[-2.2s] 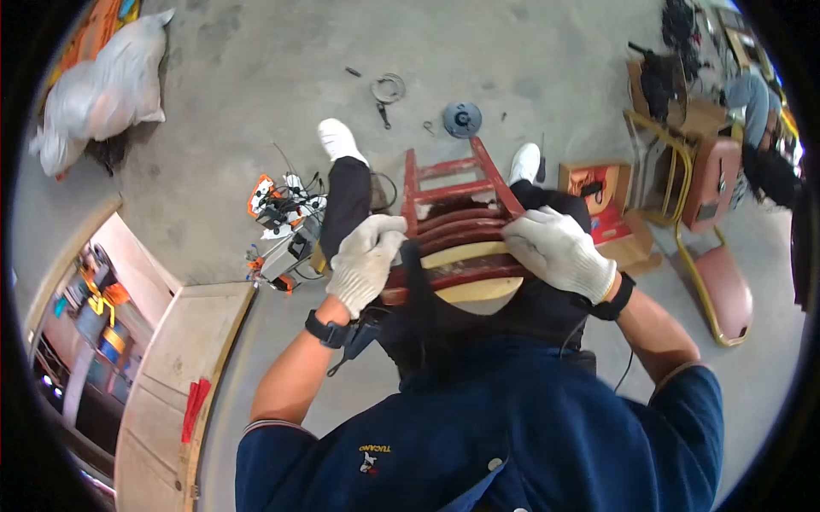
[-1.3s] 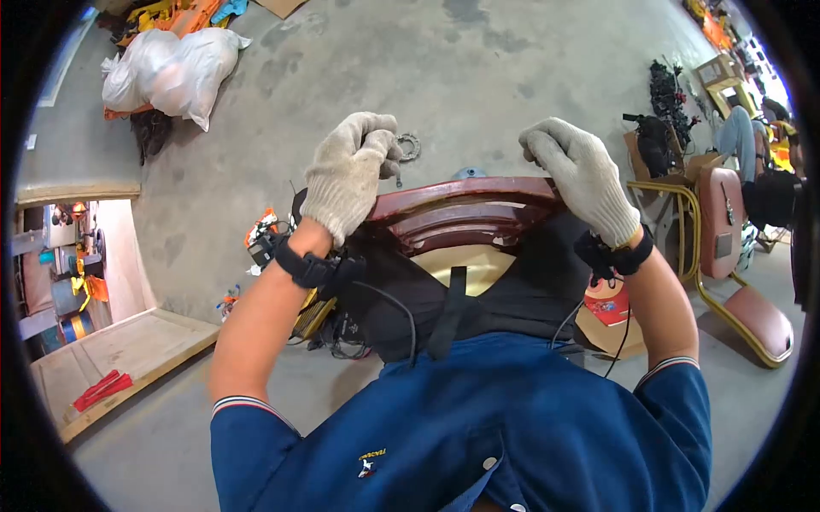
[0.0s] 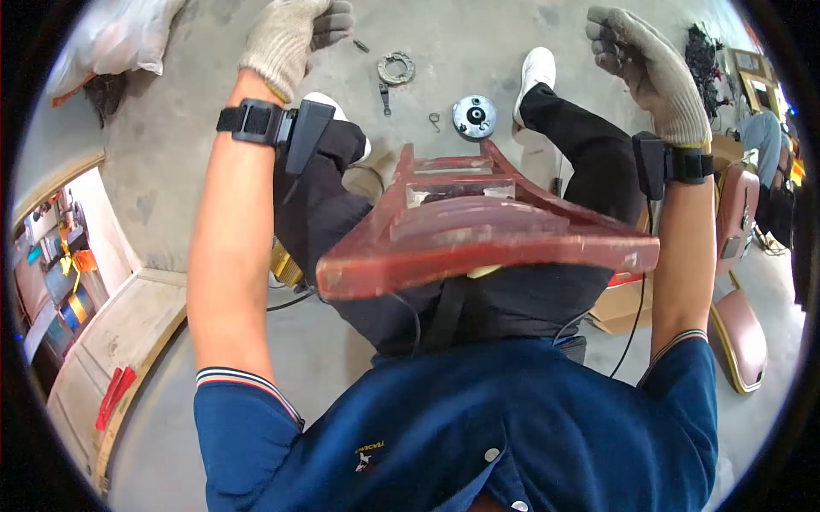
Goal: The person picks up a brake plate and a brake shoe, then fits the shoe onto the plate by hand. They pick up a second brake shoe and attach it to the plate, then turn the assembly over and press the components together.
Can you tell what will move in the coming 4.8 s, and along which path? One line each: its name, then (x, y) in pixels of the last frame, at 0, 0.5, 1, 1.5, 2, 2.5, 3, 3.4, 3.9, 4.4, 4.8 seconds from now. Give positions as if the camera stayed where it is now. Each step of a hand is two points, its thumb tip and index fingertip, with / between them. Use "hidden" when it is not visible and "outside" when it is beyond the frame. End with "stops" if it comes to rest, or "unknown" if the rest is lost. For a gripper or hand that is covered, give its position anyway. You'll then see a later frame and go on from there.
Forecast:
round metal brake plate: (474, 118) (474, 118) (474, 118) (474, 118) (466, 104) (459, 101) (458, 96) stops
left hand: outside (366, 49)/(373, 56) (412, 91)/(416, 99) (421, 100)/(432, 109) (427, 112)/(429, 112) (403, 91)/(406, 97) (411, 100)/(413, 103) (419, 92)/(421, 91) (419, 101)/(418, 96) (419, 106)/(421, 107) (422, 109)/(420, 103)
right hand: (616, 15)/(592, 14) (512, 38)/(513, 46) (498, 111)/(498, 117) (492, 117)/(497, 126) (476, 106)/(477, 113) (469, 101)/(471, 104) (470, 94)/(468, 96) (470, 95)/(470, 98) (470, 95)/(469, 100) (476, 88)/(473, 93) (474, 86)/(471, 91)

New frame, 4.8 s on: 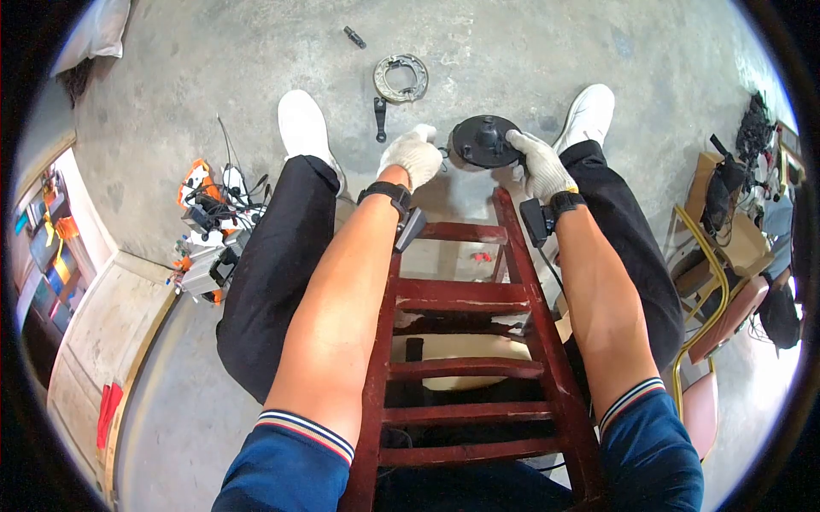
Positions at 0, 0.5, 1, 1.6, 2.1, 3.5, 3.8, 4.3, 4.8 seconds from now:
round metal brake plate: (486, 142) (511, 111) (501, 130) (500, 129) (503, 139) (484, 163) (475, 201) (470, 191) (482, 180)
left hand: (432, 152)/(430, 136) (421, 151)/(417, 144) (415, 164)/(411, 159) (418, 158)/(414, 155) (433, 161)/(430, 157) (469, 229)/(445, 226) (464, 243)/(444, 238) (463, 247)/(448, 238) (446, 193)/(436, 194)
right hand: (510, 133)/(503, 137) (528, 116)/(527, 116) (516, 136)/(513, 129) (514, 128)/(511, 126) (516, 130)/(510, 126) (490, 158)/(486, 156) (482, 195)/(477, 191) (477, 187)/(473, 183) (490, 176)/(486, 170)

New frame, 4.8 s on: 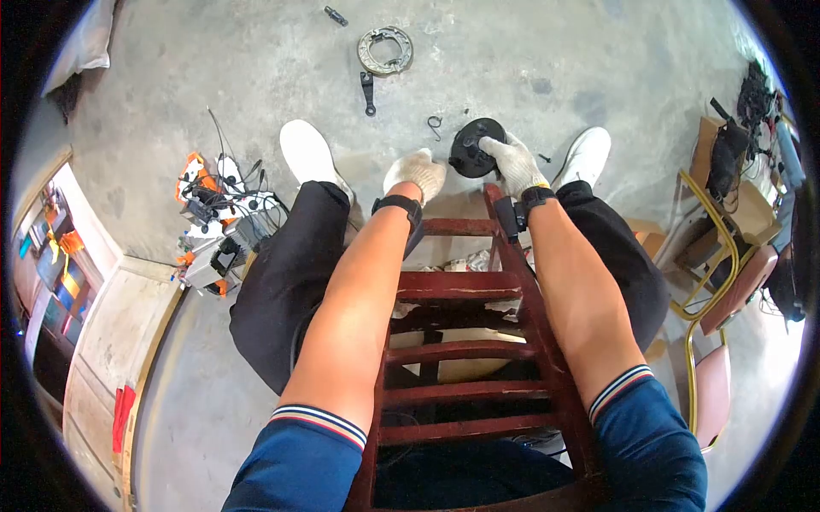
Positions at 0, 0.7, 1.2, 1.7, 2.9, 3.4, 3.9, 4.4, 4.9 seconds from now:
round metal brake plate: (477, 147) (473, 141) (472, 103) (384, 99) hidden hidden hidden hidden hidden
left hand: (439, 162)/(430, 164) (448, 158)/(437, 121) (447, 116)/(437, 86) (348, 18)/(381, 34) (132, 91)/(116, 59) outside outside (264, 34)/outside (120, 146)/(100, 124)
right hand: (483, 141)/(480, 136) (486, 121)/(476, 124) (481, 63)/(460, 82) (427, 112)/(421, 121) (426, 218)/(432, 203) (440, 209)/(430, 192) (441, 213)/(427, 194) (437, 218)/(425, 197) (405, 229)/(414, 212)

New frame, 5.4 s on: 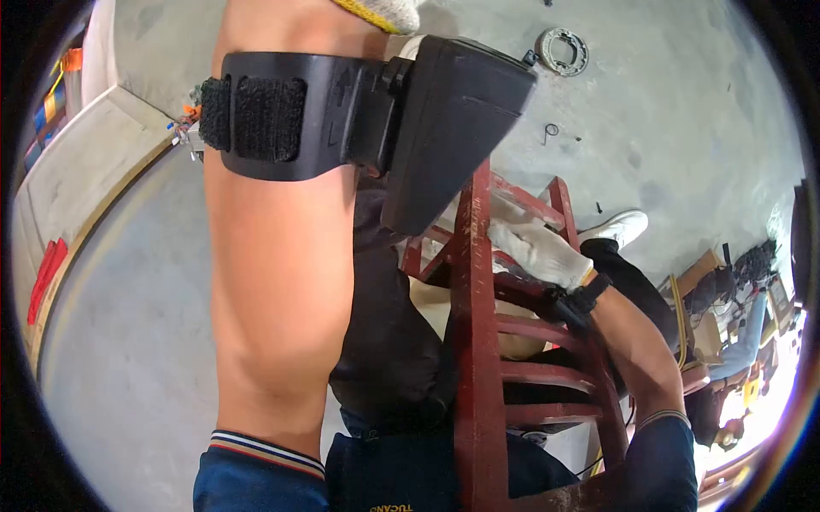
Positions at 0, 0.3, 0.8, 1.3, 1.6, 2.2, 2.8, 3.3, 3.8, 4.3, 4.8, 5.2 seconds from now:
right hand: (495, 234)/(498, 245) (500, 233)/(506, 247) (500, 221)/(504, 245) (521, 218)/(513, 230) (519, 229)/(505, 224) (508, 217)/(503, 224) (513, 218)/(506, 221) (607, 144)/(596, 163) (637, 36)/(643, 59) unknown

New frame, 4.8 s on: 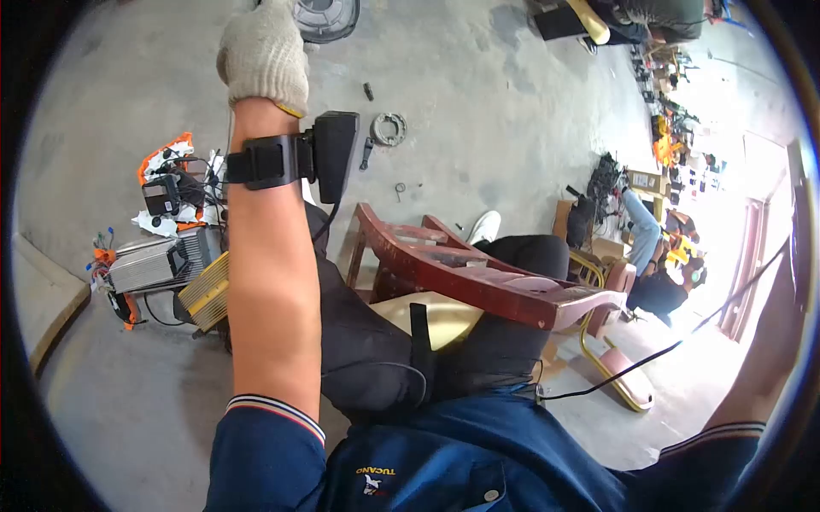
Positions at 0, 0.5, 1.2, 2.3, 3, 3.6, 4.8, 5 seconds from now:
round metal brake plate: (324, 13) (165, 46) outside hidden hidden (426, 59) (456, 115) (459, 114)
short black cam pin: (368, 91) (368, 91) (364, 90) (342, 117) (553, 73) hidden (544, 130) (515, 126)
left hand: outside (144, 53)/(162, 58) (392, 40)/(363, 1) (414, 39)/(380, 9) (394, 10)/(382, 1) (421, 34)/(411, 22) (453, 94)/(444, 91) (456, 90)/(448, 88)

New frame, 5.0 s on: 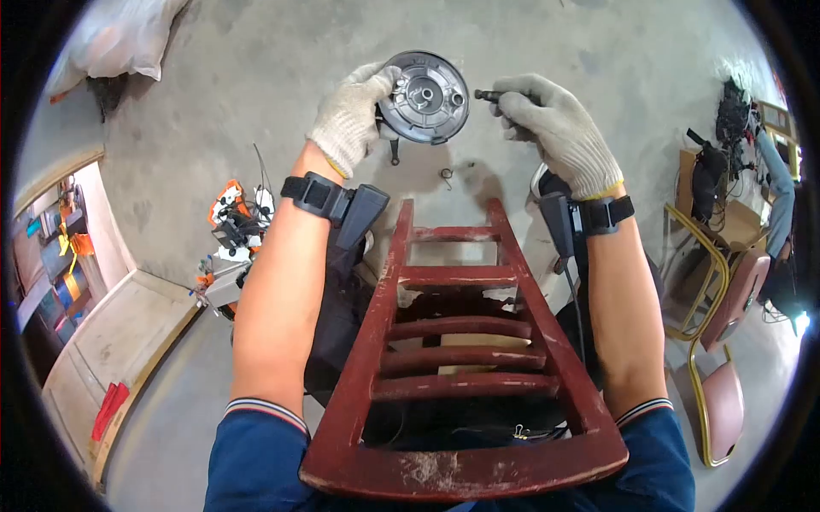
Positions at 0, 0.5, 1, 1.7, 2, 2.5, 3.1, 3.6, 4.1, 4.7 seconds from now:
round metal brake plate: (424, 97) (444, 115) (446, 108) (457, 77) (403, 46) (419, 60) (434, 62) (432, 62) (425, 57) (449, 59)
short black cam pin: (492, 96) (490, 59) (464, 64) (490, 47) (492, 53) (455, 83) (458, 88) (455, 87) (445, 88) (460, 88)
left hand: (393, 71)/(398, 66) (407, 55)/(427, 60) (387, 44)/(416, 46) (444, 108)/(458, 80) (406, 90)/(414, 55) (420, 75)/(431, 81) (422, 93)/(442, 69) (421, 73)/(435, 74) (408, 63)/(423, 64) (417, 63)/(441, 61)
right hand: (508, 96)/(498, 91) (510, 64)/(500, 63) (488, 66)/(477, 63) (510, 53)/(504, 44) (509, 59)/(508, 50) (473, 89)/(473, 77) (469, 94)/(473, 84) (466, 98)/(469, 81) (484, 76)/(483, 72) (489, 64)/(470, 80)

